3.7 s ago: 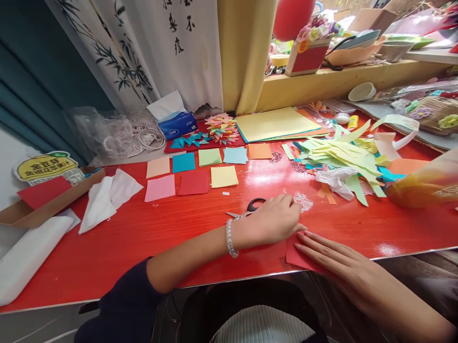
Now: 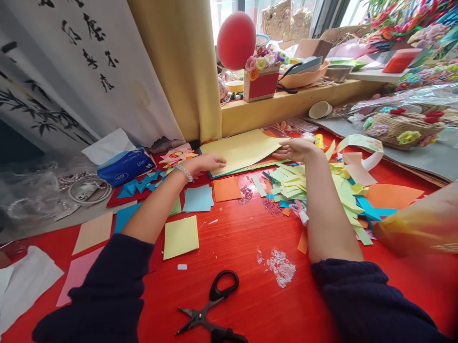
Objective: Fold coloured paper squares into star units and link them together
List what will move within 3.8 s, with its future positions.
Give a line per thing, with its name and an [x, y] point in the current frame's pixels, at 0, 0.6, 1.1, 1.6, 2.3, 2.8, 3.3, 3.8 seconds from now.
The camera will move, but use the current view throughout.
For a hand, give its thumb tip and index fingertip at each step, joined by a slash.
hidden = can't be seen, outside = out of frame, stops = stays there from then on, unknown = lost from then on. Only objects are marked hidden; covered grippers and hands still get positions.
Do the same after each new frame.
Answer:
large yellow paper sheet: [240, 151] [233, 153] [233, 153] [232, 151] [238, 143] [235, 142] [246, 135] [242, 138]
left hand: [228, 166]/[226, 167] [189, 161]/[186, 163] [136, 217]/[134, 210] [146, 191]/[146, 180] [233, 154]/[236, 148] [229, 156]/[231, 151] [233, 149]/[225, 154] [229, 153]/[232, 144]
right hand: [279, 144]/[276, 144] [256, 147]/[253, 151] [254, 151]/[251, 158] [252, 149]/[248, 152] [250, 156]/[245, 153] [251, 149]/[247, 148] [254, 154]/[248, 150] [254, 157]/[247, 150]

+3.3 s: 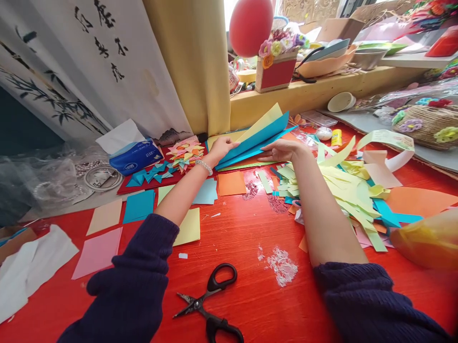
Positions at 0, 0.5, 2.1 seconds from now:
large yellow paper sheet: [254, 128] [250, 131] [244, 125]
left hand: [241, 143]/[231, 148] [236, 147]/[240, 138] [244, 150]/[236, 154]
right hand: [262, 149]/[256, 144] [262, 152]/[255, 144] [259, 137]/[274, 121]

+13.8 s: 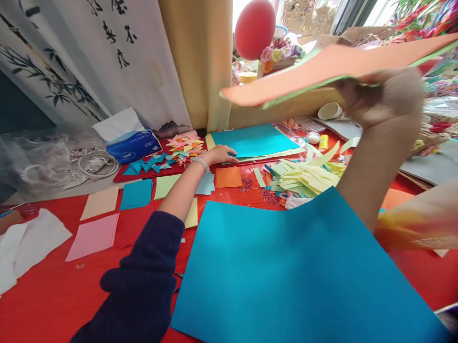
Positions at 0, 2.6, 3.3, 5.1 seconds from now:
large blue paper sheet: [254, 141] [280, 127] [262, 127] [262, 127]
bunch of orange and green paper sheets: [336, 69] [261, 155] [251, 139] [249, 129]
left hand: [239, 162]/[238, 157] [243, 144]/[257, 141] [244, 156]/[243, 158] [246, 159]/[241, 153]
right hand: [358, 81]/[357, 60] [271, 133]/[265, 134] [270, 135]/[264, 129] [272, 128]/[272, 116]

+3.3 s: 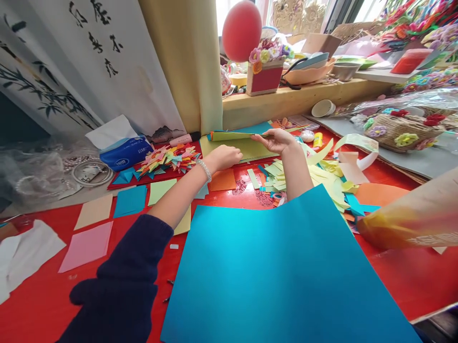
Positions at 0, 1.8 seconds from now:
bunch of orange and green paper sheets: [243, 141] [241, 131]
right hand: [262, 136]/[257, 130] [263, 129]/[263, 118]

